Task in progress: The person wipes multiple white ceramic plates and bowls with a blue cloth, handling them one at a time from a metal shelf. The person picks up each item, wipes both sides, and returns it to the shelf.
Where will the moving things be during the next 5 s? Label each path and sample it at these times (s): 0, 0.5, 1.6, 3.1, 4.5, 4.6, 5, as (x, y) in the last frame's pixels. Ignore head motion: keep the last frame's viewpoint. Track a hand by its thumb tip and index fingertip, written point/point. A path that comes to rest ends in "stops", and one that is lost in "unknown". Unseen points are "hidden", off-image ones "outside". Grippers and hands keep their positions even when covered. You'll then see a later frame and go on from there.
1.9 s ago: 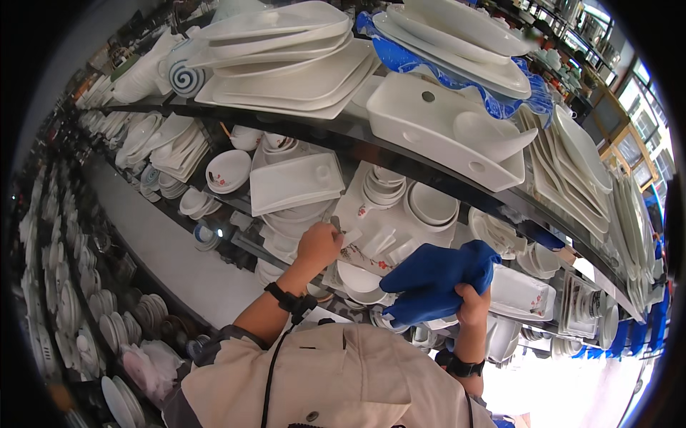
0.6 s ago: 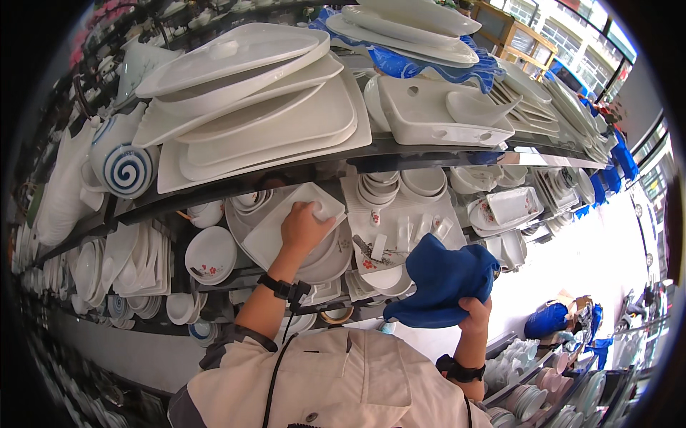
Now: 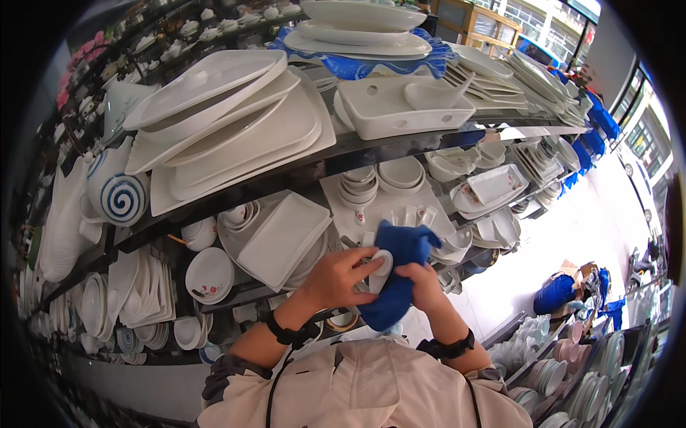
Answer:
blue cloth: (401, 267) (430, 277) (486, 309) (421, 339) (358, 375) (355, 375) (361, 370)
small white sauce dish: (379, 271) (411, 291) (465, 308) (395, 334) (337, 349) (333, 349) (337, 339)
left hand: (374, 291)/(382, 261) (414, 313)/(419, 257) (484, 325)/(492, 303) (403, 371)/(416, 338) (353, 398)/(341, 367) (349, 392)/(335, 368) (343, 382)/(337, 361)
right hand: (399, 268)/(390, 254) (421, 271)/(419, 259) (487, 312)/(483, 304) (418, 337)/(415, 323) (351, 380)/(341, 343) (347, 384)/(337, 348) (360, 370)/(355, 355)

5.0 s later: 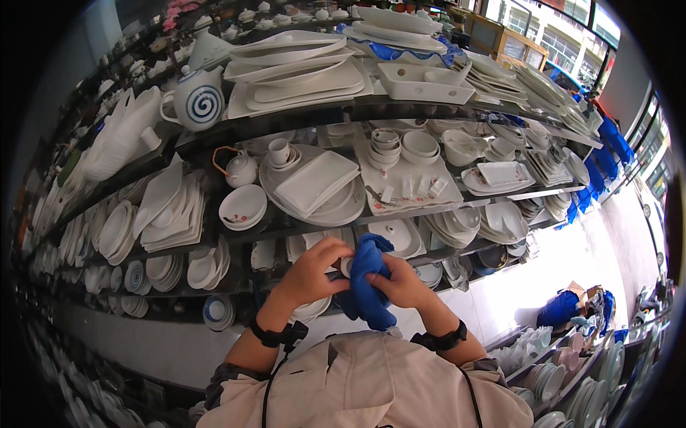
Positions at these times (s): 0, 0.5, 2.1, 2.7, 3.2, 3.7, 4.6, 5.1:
blue cloth: (369, 280) (400, 258) (491, 190) (492, 193) (474, 191) (426, 190) (345, 219) (341, 218)
small white sauce dish: (348, 266) (384, 243) (422, 182) stops
left hand: (350, 286)/(349, 256) (385, 254)/(390, 229) (421, 191)/(410, 186) (422, 190)/(408, 185) (400, 191)/(393, 188) (318, 200)/(311, 197) (290, 195)/(279, 195) (293, 193)/(281, 192)
right hand: (368, 278)/(365, 266) (402, 249)/(400, 241) (499, 190)/(493, 176) (503, 194)/(494, 177) (491, 193)/(474, 171) (443, 186)/(421, 168) (344, 201)/(344, 200) (339, 197)/(338, 198)

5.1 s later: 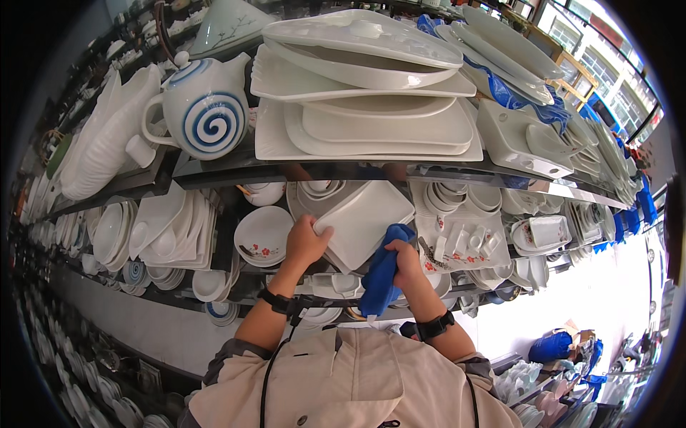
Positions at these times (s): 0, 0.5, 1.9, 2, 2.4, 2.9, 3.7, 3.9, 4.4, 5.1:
blue cloth: (384, 270) (392, 274) (469, 317) (481, 313) (482, 319) (422, 347) (433, 347) (412, 347) (417, 358) (424, 374)
white rectangular rimmed plate: (363, 223) (373, 226) (400, 326) (415, 328) (443, 341) (406, 335) (387, 365) (389, 356) (393, 344) (407, 326)
left hand: (330, 229)/(313, 222) (340, 244)/(325, 229) (375, 371)/(362, 338) (390, 371)/(380, 338) (422, 363)/(428, 340) (387, 378)/(390, 348) (360, 398)/(371, 377) (361, 390)/(371, 365) (358, 384)/(365, 358) (364, 381)/(371, 361)
right hand: (386, 245)/(383, 244) (388, 243)/(386, 237) (468, 323)/(464, 310) (464, 335)/(467, 321) (442, 355)/(456, 323) (404, 397)/(399, 376) (429, 360)/(443, 337) (403, 382)/(402, 361) (409, 393)/(406, 377) (419, 367)/(417, 343)

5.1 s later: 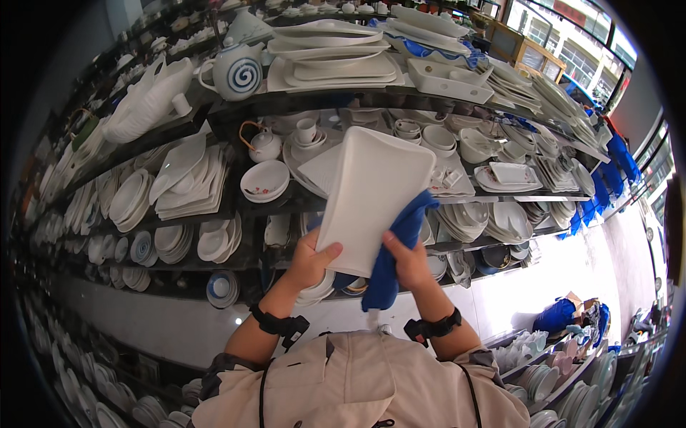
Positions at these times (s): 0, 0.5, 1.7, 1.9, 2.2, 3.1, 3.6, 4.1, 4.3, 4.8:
blue cloth: (397, 246) (399, 250) (374, 271) (372, 269) (373, 267) (385, 254) (445, 238) (497, 284) (522, 280) (548, 266)
white rectangular rimmed plate: (372, 198) (356, 222) (327, 278) (313, 279) (311, 275) (372, 209) (393, 242) (488, 221) (512, 218) (532, 219)
left hand: (341, 247)/(347, 231) (327, 233)/(304, 193) (302, 268)/(300, 261) (285, 271)/(283, 265) (274, 267)/(270, 262) (324, 237)/(323, 223) (375, 245)/(376, 230) (478, 226)/(475, 218) (506, 225)/(501, 217) (520, 208)/(516, 203)
right hand: (388, 231)/(385, 218) (383, 252)/(384, 244) (373, 283)/(373, 265) (370, 281)/(370, 267) (364, 262)/(365, 255) (371, 240)/(374, 226) (427, 236)/(426, 221) (497, 271)/(492, 266) (524, 269)/(519, 264) (549, 254)/(546, 250)

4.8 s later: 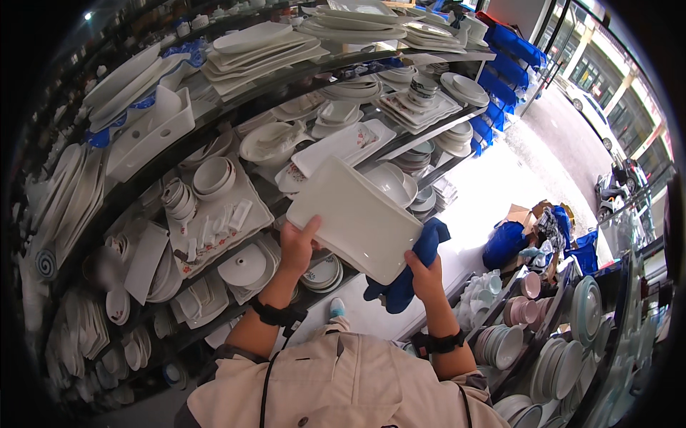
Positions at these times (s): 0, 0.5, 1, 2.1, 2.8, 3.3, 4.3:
blue cloth: (413, 267) (410, 193) (393, 140) (374, 143) (376, 145) (389, 145) (399, 134)
white rectangular rimmed plate: (354, 218) (358, 174) (347, 146) (336, 147) stops
left hand: (321, 219)/(320, 210) (319, 186)/(316, 191) (318, 170)/(307, 180) (317, 171)/(307, 185) stops
right hand: (407, 251)/(405, 243) (405, 171)/(405, 172) (380, 138)/(386, 141) (360, 138)/(368, 136) (360, 136)/(370, 135) (378, 129)/(384, 130) (393, 118)/(396, 121)

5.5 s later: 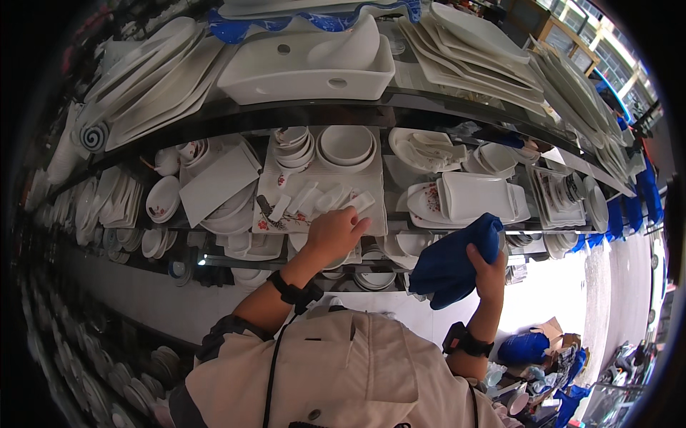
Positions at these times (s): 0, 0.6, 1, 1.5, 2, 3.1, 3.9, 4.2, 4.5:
blue cloth: (452, 262) (395, 298) (316, 270) (277, 248) (270, 244) (257, 241) (291, 276) (324, 273) (261, 303)
flat white wave-textured plate: (219, 184) (219, 184) (219, 184) (216, 185) (220, 183) (205, 193) (197, 261) (228, 308) (237, 310)
left hand: (369, 222)/(352, 225) (281, 275)/(272, 277) (199, 247)/(196, 250) (198, 205)/(199, 210) (207, 204)/(208, 207) (188, 216)/(194, 199) (178, 290)/(199, 250) (209, 327)/(242, 295) (208, 312)/(254, 291)
right hand: (471, 244)/(470, 242) (408, 286)/(409, 277) (326, 254)/(334, 240) (284, 231)/(294, 222) (276, 230)/(286, 221) (267, 223)/(273, 220) (290, 264)/(295, 259) (275, 297)/(291, 279) (246, 349)/(231, 319)

